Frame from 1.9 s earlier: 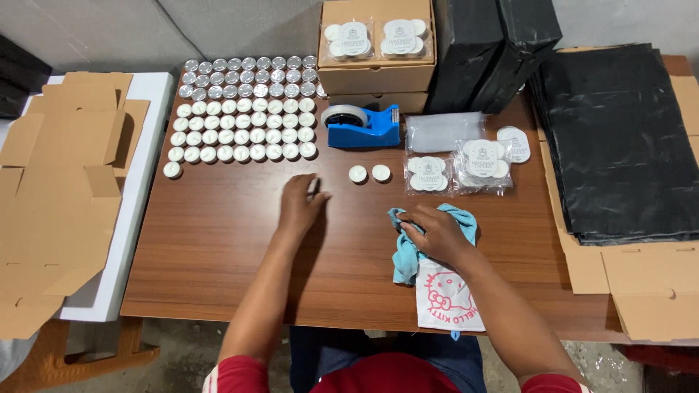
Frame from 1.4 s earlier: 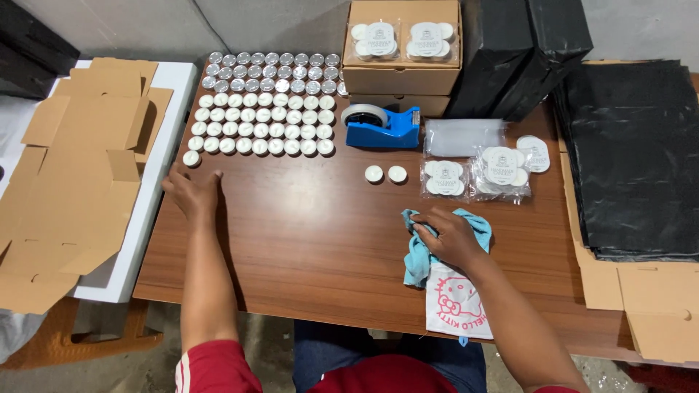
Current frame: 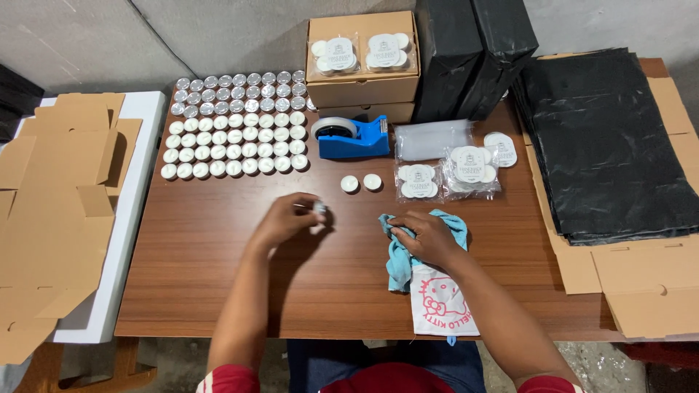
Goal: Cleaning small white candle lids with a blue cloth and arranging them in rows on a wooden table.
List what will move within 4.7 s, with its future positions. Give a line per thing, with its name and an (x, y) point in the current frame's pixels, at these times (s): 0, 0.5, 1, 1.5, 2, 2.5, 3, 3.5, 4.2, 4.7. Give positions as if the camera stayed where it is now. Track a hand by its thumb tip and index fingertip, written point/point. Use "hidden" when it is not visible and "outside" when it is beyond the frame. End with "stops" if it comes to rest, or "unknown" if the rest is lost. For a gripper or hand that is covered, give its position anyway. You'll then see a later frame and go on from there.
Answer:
white tealight candle: (320, 210) (380, 215) (382, 215) (382, 221) (383, 221) (382, 223) (384, 221) stops
left hand: (321, 220)/(317, 198) (382, 228)/(382, 207) (383, 229)/(382, 209) (382, 236)/(382, 213) (383, 236)/(382, 215) (383, 237)/(382, 215) (384, 236)/(384, 215) stops

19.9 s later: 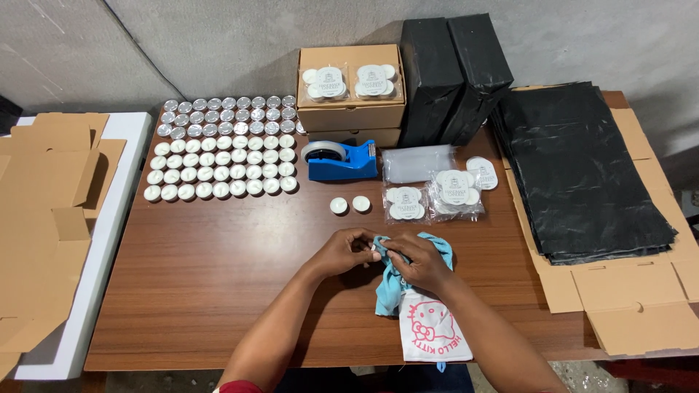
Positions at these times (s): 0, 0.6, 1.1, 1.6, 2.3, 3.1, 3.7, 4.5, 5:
white tealight candle: (375, 249) (376, 249) (373, 247) (374, 246) (373, 246) (374, 248) (374, 247) (378, 245) (355, 218)
left hand: (382, 258)/(383, 238) (382, 258)/(383, 236) (382, 255)/(382, 236) (381, 253)/(379, 235) (376, 257)/(378, 235) (380, 261)/(380, 235) (380, 258)/(380, 236) (379, 257)/(379, 235) (358, 227)/(350, 208)

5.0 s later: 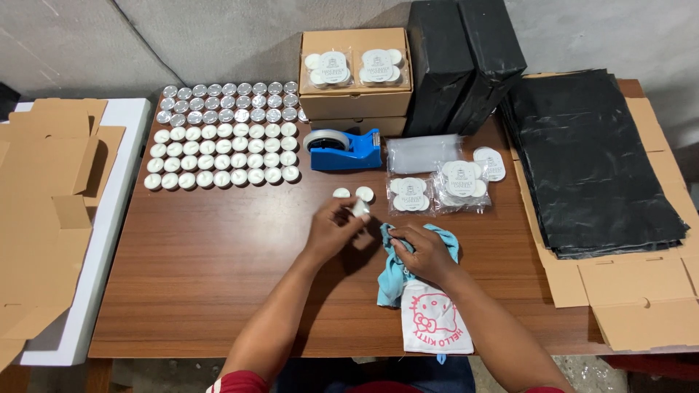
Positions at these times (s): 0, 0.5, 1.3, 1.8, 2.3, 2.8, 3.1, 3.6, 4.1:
white tealight candle: (360, 209) (322, 199) stops
white tealight candle: (291, 174) (291, 174) (293, 175) (297, 195) (346, 213) (383, 238) stops
left hand: (362, 217)/(355, 198) (326, 209)/(320, 192) (301, 188)/(293, 178) (303, 203)/(292, 201) (347, 221)/(343, 203) (381, 249)/(380, 228) (377, 245)/(376, 223) (379, 245)/(377, 223) (381, 249)/(379, 228)

